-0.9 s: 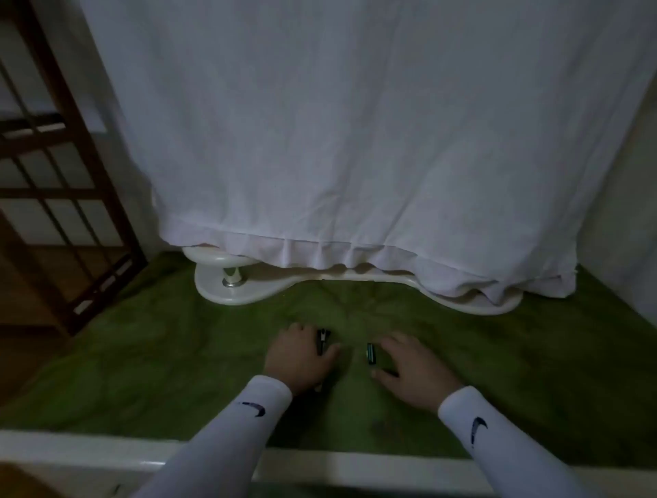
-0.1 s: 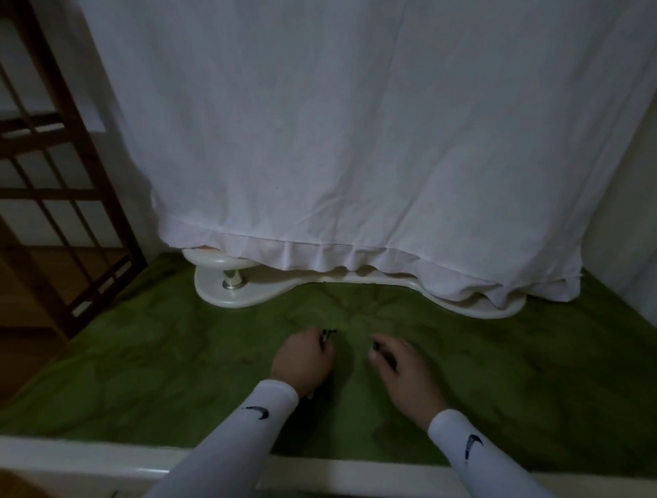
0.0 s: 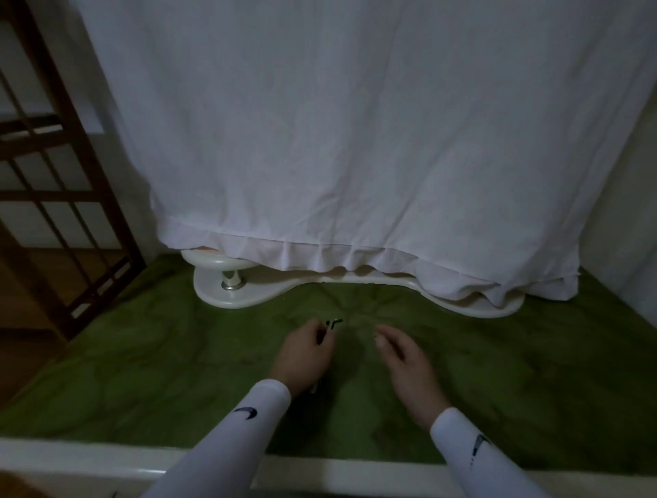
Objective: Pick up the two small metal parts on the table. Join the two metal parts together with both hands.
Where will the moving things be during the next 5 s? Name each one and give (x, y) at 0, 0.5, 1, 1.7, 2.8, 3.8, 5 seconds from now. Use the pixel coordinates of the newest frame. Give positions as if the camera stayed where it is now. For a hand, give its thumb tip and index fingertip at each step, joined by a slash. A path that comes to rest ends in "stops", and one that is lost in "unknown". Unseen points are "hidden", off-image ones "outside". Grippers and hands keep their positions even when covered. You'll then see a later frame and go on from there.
black and silver razor handle: (324, 339) (343, 382) (348, 389) (353, 389) stops
left hand: (334, 329)/(331, 342) (357, 355)/(356, 361) (358, 353)/(367, 376) (362, 354)/(368, 381) (363, 356)/(364, 387) (359, 354)/(363, 378) (361, 353)/(363, 382)
right hand: (376, 338)/(372, 325) (383, 344)/(360, 340) (382, 349)/(358, 342) stops

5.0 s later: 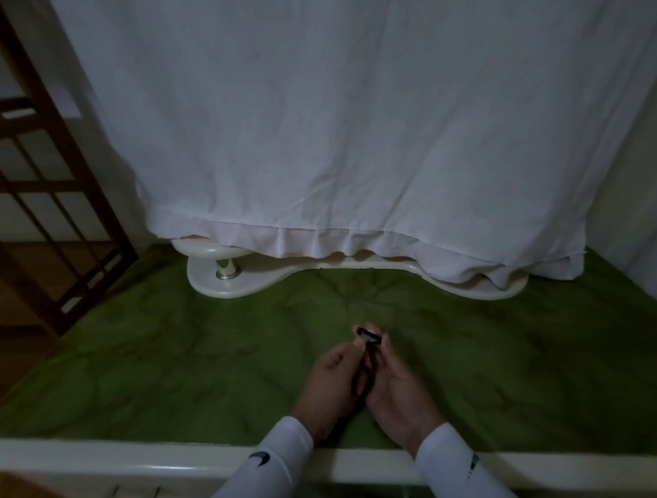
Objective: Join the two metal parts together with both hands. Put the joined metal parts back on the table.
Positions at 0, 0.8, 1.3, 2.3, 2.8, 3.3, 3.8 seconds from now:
black and silver razor handle: (358, 374) (359, 374) (358, 375) (358, 380) (357, 379) (357, 365) (337, 327)
small razor blade head: (370, 335) (369, 335) (370, 336) (371, 336) (371, 338) (370, 327) (342, 318)
left hand: (362, 341)/(365, 370) (362, 341)/(367, 370) (362, 340)/(366, 376) (368, 346)/(368, 378) (371, 355)/(374, 371) (365, 343)/(367, 354) (343, 319)/(336, 322)
right hand: (382, 337)/(357, 327) (381, 337)/(354, 328) (382, 335)/(355, 327) (381, 336)/(357, 332) (378, 339)/(356, 333) (392, 334)/(362, 328) (385, 354)/(392, 371)

